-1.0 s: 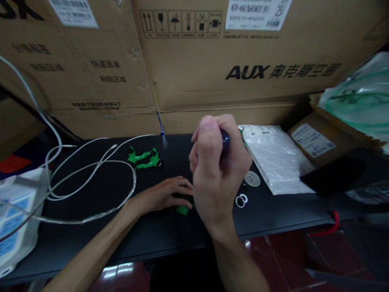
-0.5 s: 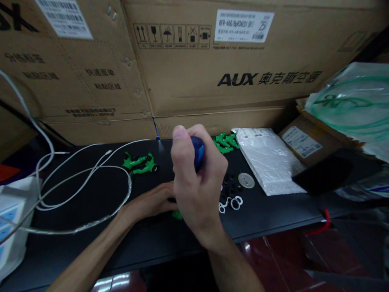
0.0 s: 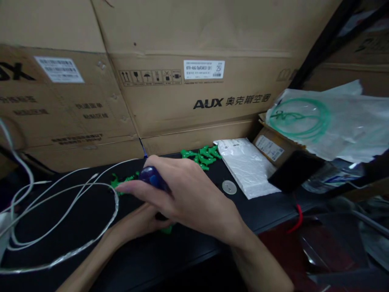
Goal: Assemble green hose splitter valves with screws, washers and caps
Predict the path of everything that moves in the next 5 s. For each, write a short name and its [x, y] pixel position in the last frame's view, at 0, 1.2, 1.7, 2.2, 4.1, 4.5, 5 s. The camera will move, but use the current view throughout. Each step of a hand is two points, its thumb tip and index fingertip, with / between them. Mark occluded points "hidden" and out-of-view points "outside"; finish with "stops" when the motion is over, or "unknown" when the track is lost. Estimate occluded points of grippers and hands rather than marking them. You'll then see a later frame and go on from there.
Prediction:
blue-handled screwdriver: [153, 180] [245, 190] stops
green Y-shaped hose splitter: [165, 225] [170, 221] [170, 221] [170, 221] [207, 199] [179, 185] [178, 195]
right hand: [114, 192]/[146, 188] [240, 267]/[211, 279] unknown

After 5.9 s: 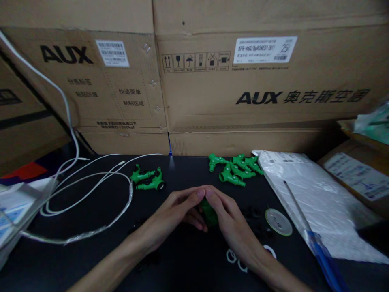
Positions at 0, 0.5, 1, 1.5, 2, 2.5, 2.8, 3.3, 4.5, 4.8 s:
green Y-shaped hose splitter: [208, 211] [208, 206] [207, 206] [210, 202] [225, 185] [252, 174] [244, 182] [240, 188] [209, 213] [204, 218]
small black O-ring: hidden hidden hidden hidden hidden hidden hidden hidden [197, 180] [203, 191]
left hand: [206, 190]/[215, 193] [204, 193]/[213, 190] [203, 192]/[212, 191] [210, 201]/[212, 187] [213, 188]/[213, 178] [237, 211]/[238, 206] [241, 212]/[242, 212] [233, 205]/[230, 202] [197, 178]/[197, 177] [204, 189]/[202, 187]
right hand: [205, 187]/[195, 202] [206, 189]/[196, 200] [207, 189]/[201, 207] [210, 186]/[210, 204] [232, 165]/[221, 163] [258, 158]/[253, 154] [253, 159]/[240, 155] [245, 163]/[234, 167] [205, 185]/[202, 196] [206, 190]/[197, 200]

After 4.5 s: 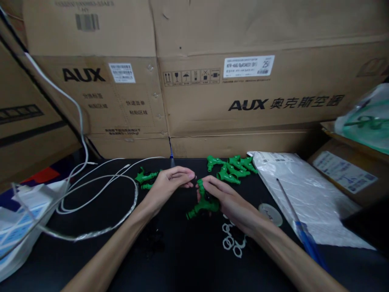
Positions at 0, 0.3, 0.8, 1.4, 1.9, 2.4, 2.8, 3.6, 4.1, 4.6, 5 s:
green Y-shaped hose splitter: [204, 204] [201, 209] [203, 209] [205, 203] [206, 198] [206, 200] [209, 204] [199, 195] [206, 206] [211, 208] [201, 206]
small black O-ring: [195, 178] [200, 187] hidden hidden hidden hidden hidden hidden hidden hidden hidden
left hand: [195, 176]/[195, 176] [201, 185]/[200, 184] [204, 185]/[209, 185] [206, 189]/[215, 189] [204, 189]/[215, 187] [205, 189]/[214, 191] [206, 188]/[209, 187] [210, 191]/[204, 180] [218, 203]/[215, 199] [225, 212]/[221, 206] [213, 202]/[211, 197]
right hand: [201, 181]/[199, 191] [202, 186]/[196, 195] [201, 185]/[201, 203] [203, 186]/[191, 191] [203, 188]/[203, 204] [203, 188]/[194, 196] [210, 183]/[203, 193] [231, 220]/[226, 209] [237, 224]/[230, 214] [243, 223]/[237, 217] [241, 219]/[239, 219]

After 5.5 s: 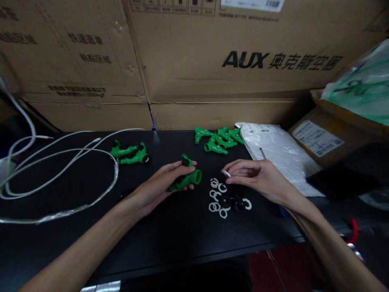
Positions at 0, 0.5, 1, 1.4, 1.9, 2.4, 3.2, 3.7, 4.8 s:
green Y-shaped hose splitter: [187, 177] [181, 172] [187, 171] [188, 170] [189, 164] [189, 165] [179, 165] [174, 160] [181, 218]
white ring washer: [226, 173] [192, 164] [192, 165] [192, 172] [189, 169] [189, 167] [185, 158] hidden hidden
black threaded cap: hidden hidden hidden hidden hidden hidden hidden [193, 161] [198, 216]
left hand: [196, 167]/[198, 165] [187, 156]/[190, 162] [190, 158]/[194, 164] [193, 159]/[194, 166] [191, 171]/[192, 158] [192, 164]/[191, 156] [184, 153]/[188, 153] [182, 153]/[182, 149] [188, 205]/[180, 193]
right hand: [226, 182]/[227, 178] [191, 172]/[188, 163] [190, 174]/[186, 158] [191, 170]/[188, 157] [192, 174]/[186, 161] [199, 167]/[192, 157] [226, 193]/[218, 180] [193, 169]/[189, 156] [201, 218]/[191, 209]

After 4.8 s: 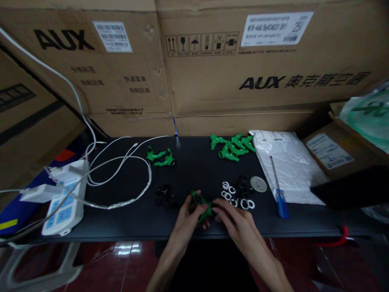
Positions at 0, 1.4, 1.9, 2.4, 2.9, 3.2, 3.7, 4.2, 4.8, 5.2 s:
green Y-shaped hose splitter: [202, 209] [203, 207] [204, 207] [202, 206] [201, 202] [201, 201] [203, 198] [206, 188] [204, 179] [203, 178]
black threaded cap: [214, 209] [214, 208] [215, 208] [213, 205] [212, 201] [211, 202] [211, 199] [214, 185] [213, 176] [209, 175]
white ring washer: hidden hidden hidden hidden hidden hidden hidden [226, 196] [217, 177] [212, 175]
left hand: [208, 202]/[200, 191] [209, 202]/[202, 191] [209, 202]/[202, 190] [206, 199]/[206, 190] [200, 190]/[208, 191] [207, 195]/[210, 189] [209, 188]/[209, 190] [211, 175]/[212, 181] [213, 166]/[210, 166] [209, 165]/[206, 164]
right hand: [216, 211]/[209, 204] [216, 217]/[207, 202] [217, 218]/[212, 206] [219, 205]/[217, 211] [211, 211]/[208, 194] [212, 211]/[204, 197] [233, 196]/[229, 190] [228, 194]/[223, 198] [223, 185]/[215, 180] [216, 182]/[209, 176]

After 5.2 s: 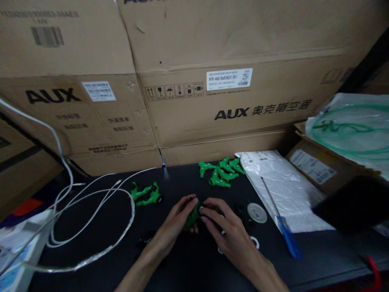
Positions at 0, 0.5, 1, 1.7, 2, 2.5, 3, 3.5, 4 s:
green Y-shaped hose splitter: [193, 216] [188, 217] [193, 210] [195, 208] stops
white ring washer: [202, 211] [195, 206] [197, 206] [195, 209] [195, 209] [195, 209] [196, 210] [197, 213] [196, 215]
left hand: [198, 199]/[197, 197] [193, 197]/[199, 204] [195, 205]/[197, 198] [195, 210]/[203, 197] [195, 210]/[203, 200] [195, 210]/[202, 199] [197, 211]/[202, 197] [200, 213]/[202, 204] [198, 215]/[203, 199]
right hand: [207, 220]/[198, 213] [198, 212]/[192, 207] [199, 216]/[195, 211] [203, 218]/[198, 216] [204, 219]/[198, 216] [203, 217]/[197, 216] [204, 216]/[195, 207] [205, 217]/[194, 209] [204, 220]/[194, 212]

